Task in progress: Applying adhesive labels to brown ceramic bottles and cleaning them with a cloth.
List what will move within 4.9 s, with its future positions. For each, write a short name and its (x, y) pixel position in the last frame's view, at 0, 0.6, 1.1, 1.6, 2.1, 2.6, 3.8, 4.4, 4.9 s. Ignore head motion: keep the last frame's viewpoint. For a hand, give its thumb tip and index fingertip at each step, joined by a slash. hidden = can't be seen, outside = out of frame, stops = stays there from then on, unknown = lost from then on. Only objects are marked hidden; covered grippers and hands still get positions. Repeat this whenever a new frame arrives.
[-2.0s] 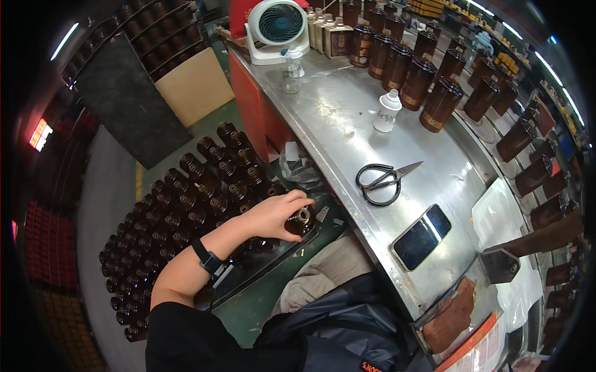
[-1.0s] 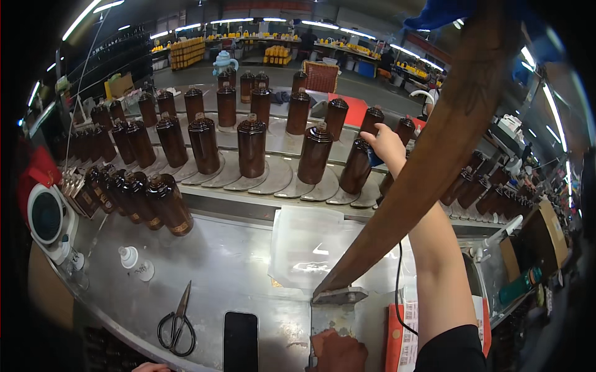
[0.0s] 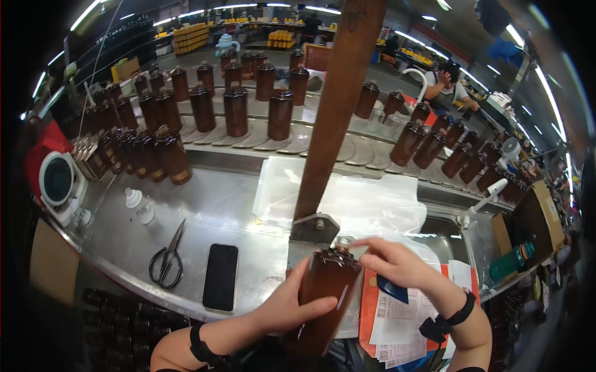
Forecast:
brown ceramic bottle: (323, 299) (296, 280) (281, 276) (285, 276) (298, 277) stops
blue squeegee card: (393, 288) (338, 298) (464, 315) (461, 288) (468, 272) (389, 316) (331, 278) (335, 280) (347, 304)
gold character label with red logo: hidden (458, 289) (458, 289) (458, 289) (454, 274) (288, 296) (297, 256) (296, 255) (300, 263)
left hand: (336, 300)/(326, 256) (286, 265)/(281, 234) (256, 281)/(257, 248) (263, 288)/(254, 252) (298, 331)/(278, 258) (297, 321)/(280, 262) (306, 295)/(276, 239) (305, 294)/(276, 238) (301, 287)/(275, 239)
right hand: (360, 260)/(351, 252) (323, 265)/(321, 247) (461, 296)/(465, 295) (451, 274)/(458, 261) (459, 258)/(460, 257) (364, 298)/(367, 293) (310, 249)/(316, 232) (308, 255)/(314, 229) (324, 277)/(326, 249)

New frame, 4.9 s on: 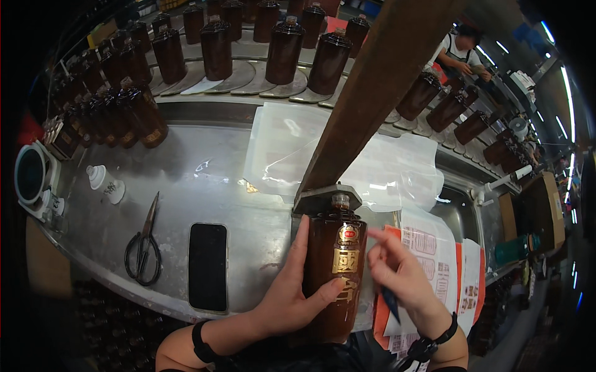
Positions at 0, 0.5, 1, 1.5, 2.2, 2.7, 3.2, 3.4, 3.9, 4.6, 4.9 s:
brown ceramic bottle: (335, 273) (333, 272) (330, 271) (330, 269) (327, 268) (324, 266) (323, 272) (325, 270) (321, 268) stops
blue squeegee card: (390, 301) (378, 319) (372, 318) (370, 318) (394, 263) (365, 204) (391, 239) (387, 256) (375, 281) (358, 309) (368, 285)
gold character label with red logo: (346, 260) (347, 262) (344, 264) (343, 262) (340, 261) (336, 261) (337, 259) (336, 258) (333, 255) stops
left hand: (342, 286)/(303, 219) (339, 281)/(303, 217) (340, 252)/(314, 207) (338, 250)/(312, 206) (338, 258)/(308, 202) (336, 267)/(302, 202) (312, 266)/(297, 213) (320, 279)/(306, 222) (330, 288)/(304, 222) (323, 271)/(306, 221) (322, 271)/(307, 221)
right hand: (366, 270)/(365, 230) (351, 294)/(352, 246) (346, 292)/(349, 245) (344, 292)/(349, 245) (396, 232)/(382, 218) (364, 209)/(365, 192) (382, 245)/(389, 229) (382, 265)/(387, 248) (380, 261)/(372, 255) (339, 278)/(344, 242) unknown

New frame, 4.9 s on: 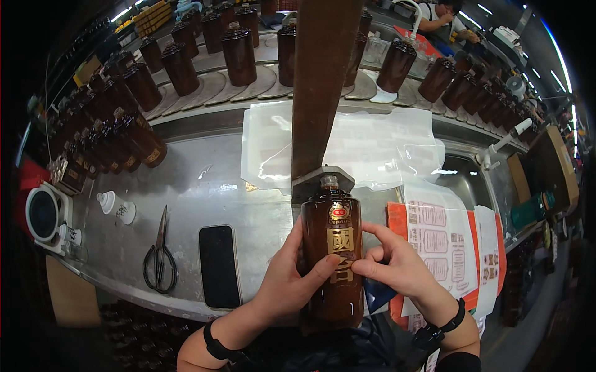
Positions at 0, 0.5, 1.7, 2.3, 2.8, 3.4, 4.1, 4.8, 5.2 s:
brown ceramic bottle: (332, 257) (335, 257) (330, 256) (342, 253) (344, 253) (348, 252) (353, 254) (348, 255) (345, 256)
blue squeegee card: (385, 267) (396, 204) (381, 221) (346, 275) (350, 258) (343, 259) (335, 259) (337, 244) (338, 235)
gold character label with red logo: (340, 243) (344, 242) (334, 243) (353, 239) (355, 239) (358, 239) (365, 232) (359, 239) (356, 243)
left hand: (336, 259)/(316, 211) (340, 297)/(299, 217) (332, 241)/(299, 199) (340, 324)/(308, 221) unknown

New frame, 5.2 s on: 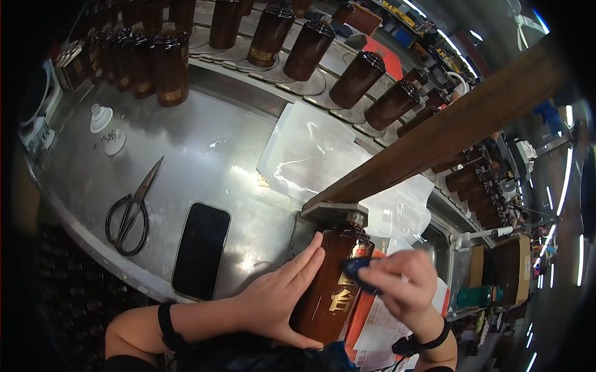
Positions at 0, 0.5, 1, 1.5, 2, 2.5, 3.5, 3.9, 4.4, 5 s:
brown ceramic bottle: (332, 284) (328, 283) (331, 282) (328, 282) (332, 282) (325, 285) (320, 281) stops
blue squeegee card: (359, 273) (356, 266) (369, 260) (354, 271) (298, 341) (374, 289) (426, 238) (403, 237) (406, 240) (420, 184)
gold character label with red logo: (350, 277) (339, 280) (342, 280) (345, 275) (348, 273) (329, 264) (309, 252) stops
translucent white plastic cover sheet: (345, 167) (345, 167) (345, 167) (345, 167) (345, 167) (345, 167) (345, 167) (339, 170) (342, 172) (366, 181)
left hand: (320, 345)/(320, 250) (314, 343)/(316, 249) (315, 343)/(319, 249) (315, 343)/(315, 248) (314, 345)/(317, 248) (303, 339)/(318, 244) (244, 237)/(244, 181) (241, 192)/(242, 162) (247, 209)/(246, 178) (239, 221)/(239, 188)
right hand: (378, 283)/(367, 269) (375, 278)/(368, 258) (375, 278)/(369, 265) (367, 283)/(353, 266) (327, 345)/(309, 342) (348, 298)/(343, 287) (438, 224)/(429, 225) (400, 225)/(403, 230) (400, 229)/(402, 230) (423, 156)/(417, 150)

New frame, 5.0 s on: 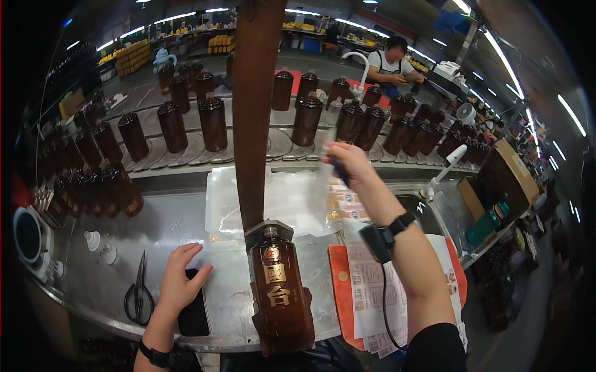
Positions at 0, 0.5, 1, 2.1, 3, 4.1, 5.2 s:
brown ceramic bottle: (278, 289) (278, 289) (278, 289) (278, 289) (278, 289) (278, 289) (260, 282)
blue squeegee card: (340, 171) (394, 212) (382, 221) (326, 343) (308, 329) (310, 322) (297, 347)
gold band label with round green emblem: (346, 214) (346, 214) (353, 214) (225, 330) (234, 312) (264, 319) (271, 318)
translucent white plastic cover sheet: (289, 197) (247, 199) stops
left hand: (208, 271)/(199, 248) (201, 278)/(193, 257) (211, 298)/(204, 273) (254, 305)/(265, 292) (212, 310)/(216, 308) (192, 293)/(181, 267) (228, 310)/(221, 274)
right hand: (324, 148)/(321, 147) (382, 201)/(392, 207) (370, 210)/(377, 212) (290, 339)/(280, 314) (281, 307)/(283, 308) (293, 293)/(294, 273) (267, 312)/(278, 278)

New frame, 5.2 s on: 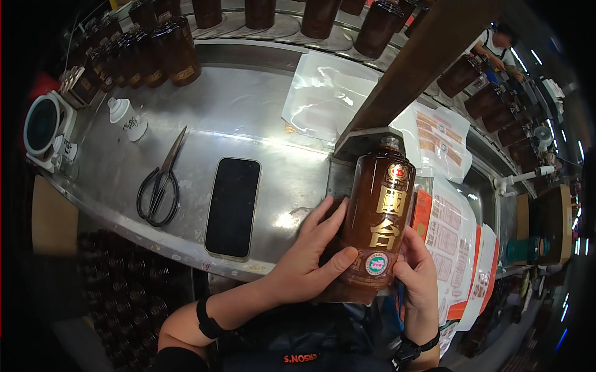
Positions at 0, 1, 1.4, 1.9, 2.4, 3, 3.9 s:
brown ceramic bottle: (376, 221) (379, 221) (385, 225) (380, 219) (366, 219) (355, 218) (358, 218)
blue squeegee card: (402, 307) (422, 263) (428, 245) (400, 259) (397, 265) (398, 259) (384, 281)
gold character label with red logo: (390, 205) (392, 203) (391, 208) (378, 205) (356, 198) (338, 191) (340, 189)
gold band label with round green emblem: (374, 264) (376, 261) (372, 262) (358, 259) (338, 253) stops
left hand: (353, 257)/(343, 204) (359, 257)/(348, 202) (386, 293)/(372, 200) (375, 261)/(355, 190) (354, 252)/(338, 187) (334, 246)/(325, 188) (338, 244)/(326, 189)
right hand: (390, 265)/(395, 222) (390, 262)/(396, 220) (433, 240)/(439, 214) (405, 256)/(404, 236) (411, 258)/(406, 240) (408, 251)/(400, 240) (384, 250)/(369, 234)

